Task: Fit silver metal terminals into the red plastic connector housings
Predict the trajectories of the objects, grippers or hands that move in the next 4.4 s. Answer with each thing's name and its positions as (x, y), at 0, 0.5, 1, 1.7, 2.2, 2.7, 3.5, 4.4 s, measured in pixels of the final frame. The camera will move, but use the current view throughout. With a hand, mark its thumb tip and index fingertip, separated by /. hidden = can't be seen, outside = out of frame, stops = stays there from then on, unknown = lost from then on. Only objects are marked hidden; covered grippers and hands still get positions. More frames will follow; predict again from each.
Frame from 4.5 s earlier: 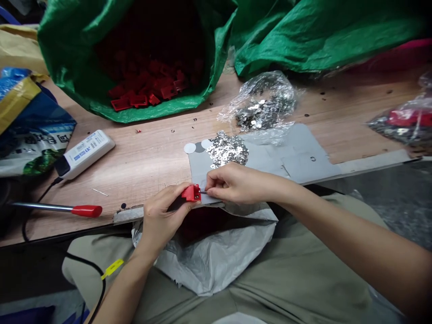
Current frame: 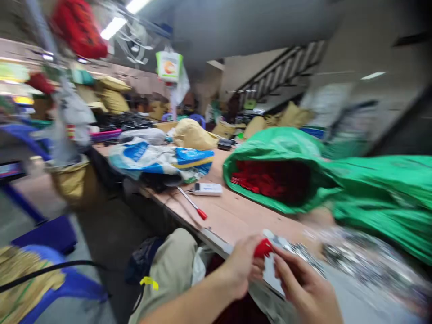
red plastic connector housing: (263, 248) (283, 263) hidden hidden hidden hidden hidden hidden
red plastic connector housing: hidden hidden hidden (273, 195) (286, 232) (268, 232) (273, 232) (272, 239)
small yellow-handled screwdriver: hidden (297, 271) (357, 293) outside (337, 255) (348, 260) (321, 241) (290, 238)
left hand: (265, 233)/(265, 252) (288, 249)/(274, 263) (269, 280)/(254, 268) (273, 195)/(274, 193) (289, 227)/(286, 225) (279, 231)/(273, 228) (277, 223)/(272, 232) (275, 227)/(268, 236)

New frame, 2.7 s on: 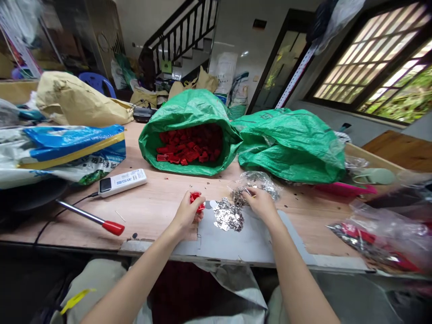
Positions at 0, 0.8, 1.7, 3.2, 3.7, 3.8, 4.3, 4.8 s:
red plastic connector housing: (197, 202) (200, 202) (200, 211) (198, 212) (200, 214) stops
small yellow-handled screwdriver: (248, 192) (235, 192) (214, 201) (213, 204) (212, 202) (211, 202) (213, 204) (217, 209)
left hand: (205, 197)/(201, 195) (203, 192)/(200, 200) (201, 197)/(197, 208) (199, 198)/(197, 210) stops
right hand: (244, 193)/(240, 193) (229, 192)/(233, 198) (204, 200)/(207, 208) (203, 202)/(208, 215) (205, 204)/(210, 214) (206, 205)/(212, 215) (205, 207)/(207, 213) (204, 209)/(208, 218)

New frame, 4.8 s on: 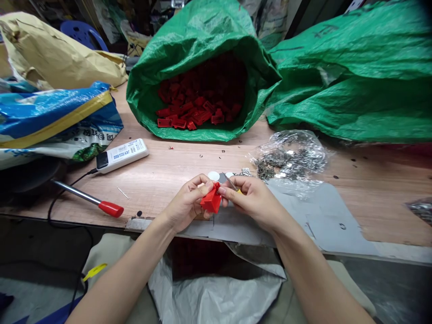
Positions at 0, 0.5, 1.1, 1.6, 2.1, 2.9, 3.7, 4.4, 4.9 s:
red plastic connector housing: (211, 199) (215, 208) (217, 192) (210, 210) (211, 210) (212, 213) (213, 215) (214, 214) (217, 213)
small yellow-handled screwdriver: (235, 187) (236, 191) (236, 184) (243, 196) (239, 198) (236, 203) (234, 202) (235, 203) (233, 215)
left hand: (214, 181)/(209, 191) (216, 190)/(221, 192) (223, 205)/(220, 182) (219, 222)/(213, 201) (225, 222)/(217, 204) (228, 222)/(217, 208) (225, 221)/(218, 210) (227, 222)/(220, 211) (224, 224)/(224, 208)
right hand: (216, 188)/(223, 198) (218, 203)/(221, 202) (226, 189)/(228, 193) (234, 199)/(234, 202) (226, 199)/(230, 209) (222, 205)/(231, 218) (223, 207)/(228, 214) (223, 207)/(230, 214) (234, 217)/(235, 221)

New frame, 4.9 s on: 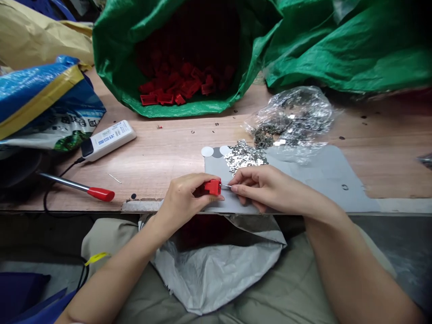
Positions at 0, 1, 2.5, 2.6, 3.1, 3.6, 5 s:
red plastic connector housing: (213, 187) (214, 186) (215, 184) (215, 185) (215, 186) (215, 187) (183, 172)
small yellow-handled screwdriver: (229, 186) (233, 184) (228, 186) (228, 187) (228, 188) (226, 187) (208, 153)
left hand: (220, 196)/(220, 181) (222, 196)/(219, 182) (224, 194)/(220, 182) (224, 194)/(220, 182) (223, 195)/(220, 183) (222, 195)/(221, 183) (178, 159)/(187, 180)
right hand: (230, 189)/(232, 192) (233, 190)/(240, 195) (235, 193)/(240, 197) (235, 193)/(240, 196) (232, 195)/(238, 197) (232, 191)/(234, 195) (211, 159)/(206, 149)

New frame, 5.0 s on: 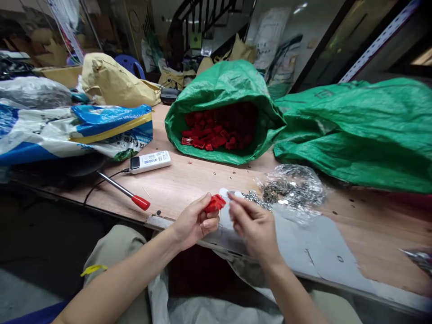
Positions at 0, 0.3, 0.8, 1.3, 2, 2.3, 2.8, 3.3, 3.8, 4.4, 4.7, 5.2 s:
red plastic connector housing: hidden hidden hidden (226, 205) (223, 209) (225, 215) (223, 211) (221, 212) (223, 213) (224, 215) (227, 221) (221, 224)
small yellow-handled screwdriver: (233, 195) hidden hidden hidden (292, 193) (288, 193) (295, 193) (246, 209) (244, 207) (243, 204) (245, 211) (267, 208)
left hand: (215, 194)/(214, 211) (225, 296)/(219, 267) (234, 252)/(240, 239) (230, 215)/(231, 193) (229, 215)/(226, 200) (231, 221)/(226, 211) (230, 218)/(222, 208) (228, 215)/(219, 209) (229, 218)/(221, 212) (232, 221)/(224, 214) (235, 230)/(226, 219) (229, 231)/(230, 221)
right hand: (235, 200)/(230, 192) (239, 165)/(241, 159) (226, 144)/(229, 145) (238, 203)/(244, 218) (285, 194)/(283, 197) (276, 193)/(276, 194) (276, 190)/(279, 199) (232, 206)/(235, 215) (233, 210)/(235, 220) (236, 205)/(240, 224) (231, 216)/(228, 220) (251, 205)/(251, 208)

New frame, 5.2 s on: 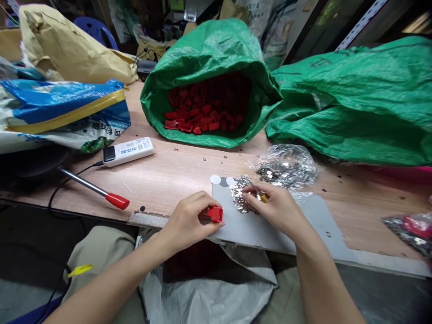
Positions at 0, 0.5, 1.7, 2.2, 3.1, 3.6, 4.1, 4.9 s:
small yellow-handled screwdriver: (261, 193) (253, 196) (250, 198) (248, 208) (247, 202) (242, 202) (239, 204) (238, 201)
right hand: (244, 191)/(244, 194) (240, 196)/(238, 200) (243, 198)/(241, 203) (240, 207)/(238, 211) (237, 203)/(238, 207) (236, 206)/(233, 211) (236, 206)/(236, 211) (223, 205)/(224, 202)

